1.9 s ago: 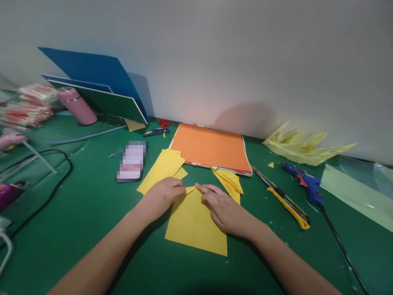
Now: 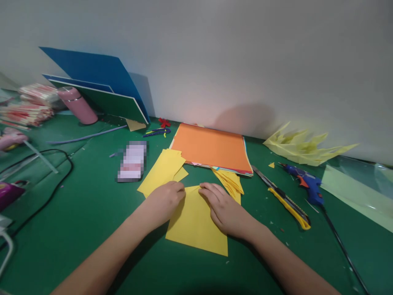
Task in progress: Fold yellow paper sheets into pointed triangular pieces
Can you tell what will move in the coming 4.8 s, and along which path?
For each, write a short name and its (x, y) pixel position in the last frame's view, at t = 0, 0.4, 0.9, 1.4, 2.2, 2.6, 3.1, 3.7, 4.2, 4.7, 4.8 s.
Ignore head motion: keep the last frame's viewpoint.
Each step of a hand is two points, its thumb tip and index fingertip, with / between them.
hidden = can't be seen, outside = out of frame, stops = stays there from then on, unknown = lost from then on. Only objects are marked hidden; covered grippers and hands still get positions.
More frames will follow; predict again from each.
yellow paper sheet: (198, 220) (198, 221) (197, 221) (198, 222) (198, 222) (199, 219) (204, 214) (200, 206) (197, 209) stops
left hand: (173, 195)/(183, 199) (187, 190)/(186, 193) (185, 192)/(182, 190) (185, 196)/(190, 200) (184, 201)/(186, 209) (178, 200)/(177, 210) (188, 208)/(179, 219) (191, 223)/(190, 218) (206, 230)/(200, 228) (208, 227)/(207, 223) (210, 225)/(208, 222)
right hand: (214, 206)/(196, 193) (216, 208)/(195, 200) (215, 207)/(199, 202) (214, 205)/(201, 201) (213, 205)/(198, 194) (211, 200)/(201, 193) (192, 216)/(184, 203) (210, 228)/(194, 239) (237, 205)/(225, 199) (217, 190)/(215, 188) (216, 189)/(216, 192)

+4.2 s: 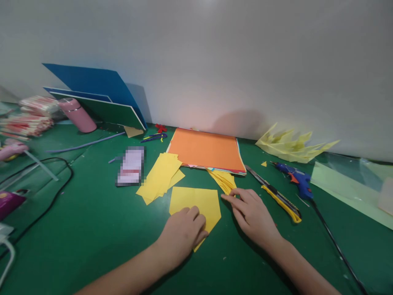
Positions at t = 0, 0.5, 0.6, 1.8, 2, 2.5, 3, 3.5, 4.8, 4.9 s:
left hand: (204, 230)/(199, 228) (207, 227)/(205, 223) (208, 225)/(206, 222) (207, 218)/(199, 192) (206, 220)/(198, 192) (205, 221)/(198, 191) (204, 221)/(197, 191) (204, 220)/(197, 198) stops
right hand: (233, 204)/(221, 199) (213, 190)/(212, 188) (213, 190)/(212, 193) (201, 210)/(195, 204) stops

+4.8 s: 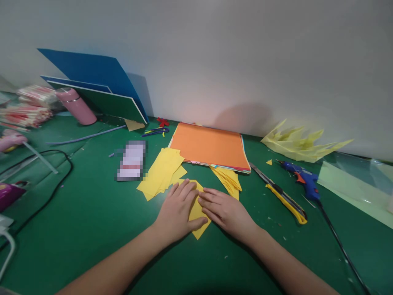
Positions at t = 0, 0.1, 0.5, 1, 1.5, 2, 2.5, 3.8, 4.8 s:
left hand: (205, 218)/(200, 195) (205, 218)/(201, 195) (205, 219)/(199, 196) (204, 219)/(200, 195) (203, 218)/(197, 206) (204, 219)/(198, 205) (204, 219)/(198, 204) (182, 191)/(188, 194) (188, 200)/(192, 203)
right hand: (203, 208)/(195, 202) (203, 208)/(196, 203) (209, 201)/(206, 207) (213, 204)/(206, 203) (202, 190)/(195, 184) (217, 203)/(207, 198) (228, 206)/(219, 208) (201, 212)/(191, 205) (203, 212)/(197, 209)

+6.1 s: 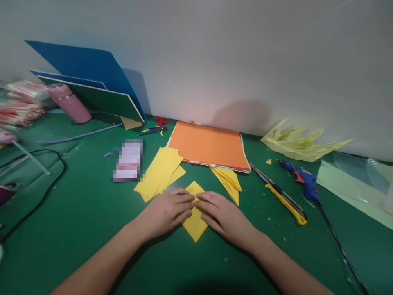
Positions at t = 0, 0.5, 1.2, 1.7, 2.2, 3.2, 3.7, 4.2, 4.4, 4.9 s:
left hand: (192, 210)/(198, 208) (191, 209)/(193, 211) (189, 194)/(196, 193) (187, 193)/(197, 189) (177, 203)/(176, 213) (174, 207)/(167, 209) (185, 201)/(183, 205) (189, 223)/(189, 211) (188, 214)/(194, 206) (189, 211)/(205, 202)
right hand: (202, 214)/(192, 207) (202, 213)/(192, 205) (200, 214)/(189, 205) (200, 214)/(190, 204) (201, 214)/(190, 205) (201, 214)/(190, 204) (201, 211)/(197, 193) (198, 210)/(198, 195) (199, 210)/(198, 197) (213, 193)/(208, 178)

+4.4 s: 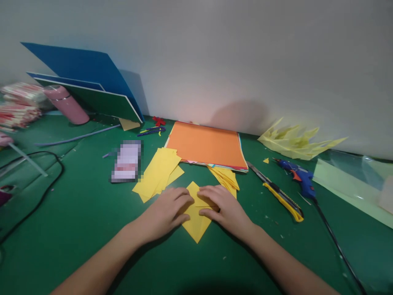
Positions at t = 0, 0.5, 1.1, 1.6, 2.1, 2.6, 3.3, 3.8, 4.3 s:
left hand: (187, 214)/(193, 206) (188, 210)/(203, 202) (194, 209)/(201, 204) (194, 210)/(198, 195) (195, 210)/(199, 195) (195, 209)/(200, 193) (194, 209)/(200, 192) (193, 208)/(198, 192) (193, 208)/(199, 189)
right hand: (198, 209)/(196, 196) (212, 192)/(206, 178) (213, 191)/(205, 190) (212, 195)/(205, 196) (211, 196)/(203, 197) (211, 197)/(204, 197) (214, 198)/(205, 200) (212, 200)/(202, 201) (216, 201)/(202, 202)

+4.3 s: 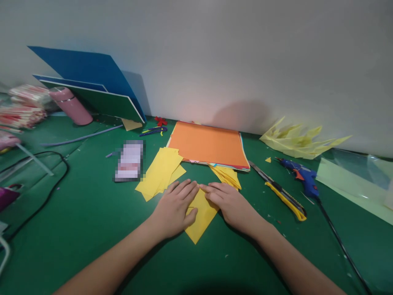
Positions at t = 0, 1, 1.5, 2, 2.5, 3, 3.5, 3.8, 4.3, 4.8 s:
left hand: (195, 207)/(200, 188) (194, 207)/(202, 193) (194, 206)/(199, 193) (192, 206)/(193, 198) (172, 185)/(173, 176) (172, 188)/(177, 185) (176, 192)/(179, 198) (173, 193)/(179, 198) (173, 194)/(179, 199) (173, 196)/(178, 203)
right hand: (218, 200)/(204, 201) (211, 196)/(205, 183) (207, 201)/(200, 199) (207, 198)/(196, 197) (206, 201)/(195, 200) (203, 201)/(187, 198) (205, 201)/(188, 197) (204, 201)/(185, 191) stops

